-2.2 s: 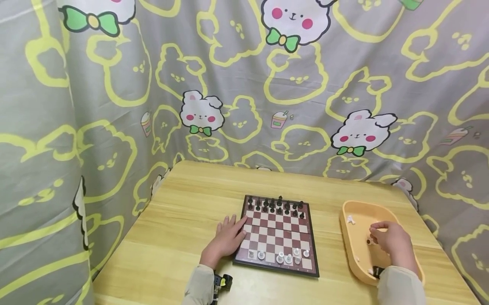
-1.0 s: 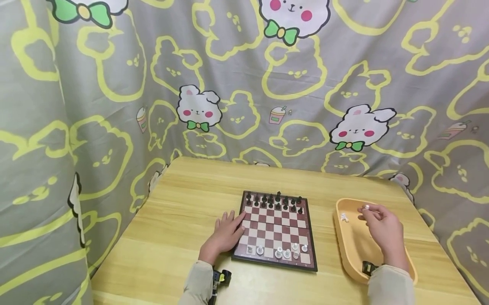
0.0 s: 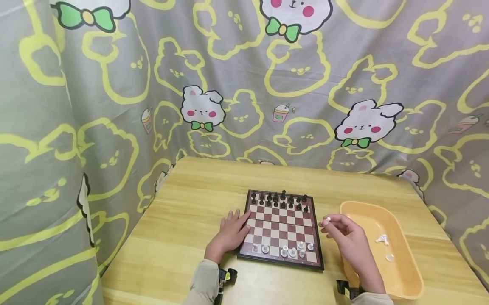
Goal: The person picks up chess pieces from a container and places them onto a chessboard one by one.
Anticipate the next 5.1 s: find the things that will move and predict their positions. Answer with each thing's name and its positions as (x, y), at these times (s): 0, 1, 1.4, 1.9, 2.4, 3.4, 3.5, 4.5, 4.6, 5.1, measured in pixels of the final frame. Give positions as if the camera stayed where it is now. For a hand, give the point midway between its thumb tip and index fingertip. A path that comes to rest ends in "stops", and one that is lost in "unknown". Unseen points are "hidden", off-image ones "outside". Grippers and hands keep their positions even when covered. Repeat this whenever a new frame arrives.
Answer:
white chess pawn: (327, 220) (314, 210) (322, 214) (307, 225) (303, 226) (298, 228) (297, 230) (292, 239) stops
right hand: (326, 221) (316, 209) (321, 212) (309, 223) (304, 226) (301, 227) (300, 228) (294, 240) stops

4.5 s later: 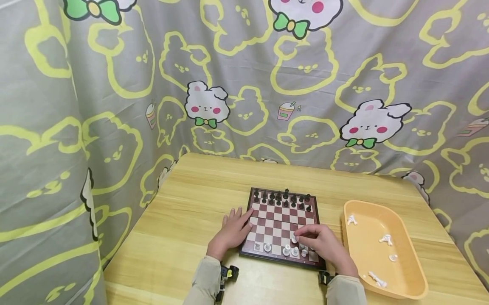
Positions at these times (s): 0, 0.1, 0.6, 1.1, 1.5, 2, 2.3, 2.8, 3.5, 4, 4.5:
right hand: (297, 239) (297, 240) (296, 242) (296, 243) (305, 234) (365, 242) (360, 259) (354, 265) (353, 267) (360, 270) (359, 271)

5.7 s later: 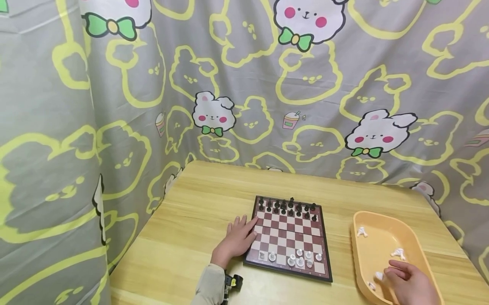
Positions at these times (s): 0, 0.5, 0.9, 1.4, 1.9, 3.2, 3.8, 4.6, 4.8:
white chess bishop: (380, 276) (393, 271) (396, 273) (402, 258) (380, 234) (332, 232) (311, 242) (289, 246) (286, 247)
right hand: (392, 266) (405, 262) (406, 259) (402, 255) (381, 232) (341, 225) (314, 234) (289, 244) (285, 245)

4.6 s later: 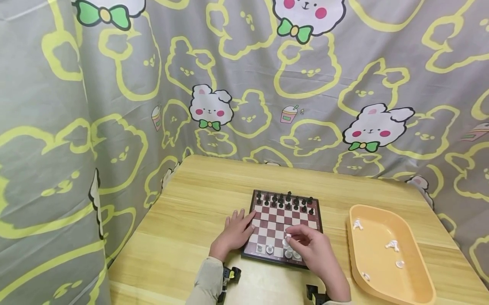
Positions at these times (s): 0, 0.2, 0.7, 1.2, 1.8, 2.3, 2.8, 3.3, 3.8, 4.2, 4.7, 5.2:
white chess bishop: (287, 240) (284, 241) (280, 243) (280, 242) (279, 248) stops
right hand: (287, 238) (283, 240) (281, 241) (281, 241) (280, 246) (279, 248) (279, 249) (278, 249) (320, 236) (369, 250) (365, 274) unknown

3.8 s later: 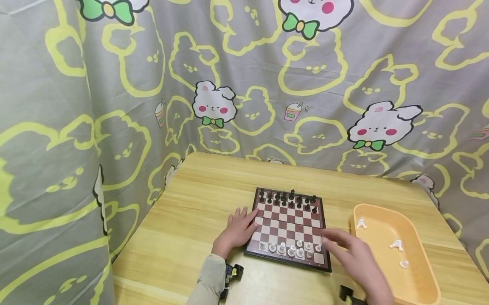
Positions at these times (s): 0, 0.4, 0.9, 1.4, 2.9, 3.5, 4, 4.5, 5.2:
white chess pawn: (370, 277) (370, 277) (369, 269) hidden (295, 238) (292, 241) stops
right hand: (324, 236) (373, 250) (369, 274) unknown

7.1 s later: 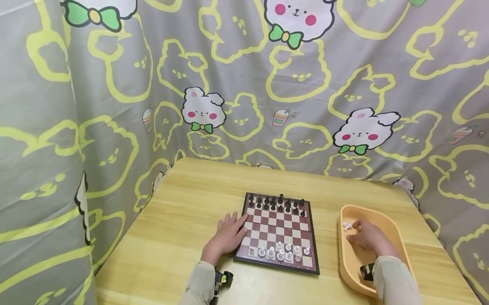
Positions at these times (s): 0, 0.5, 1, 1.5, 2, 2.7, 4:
white chess rook: (347, 226) (346, 226) (355, 226) (362, 232) (368, 231) (319, 221) (314, 254)
orange plastic tray: (375, 252) (375, 252) (379, 252) (383, 252) stops

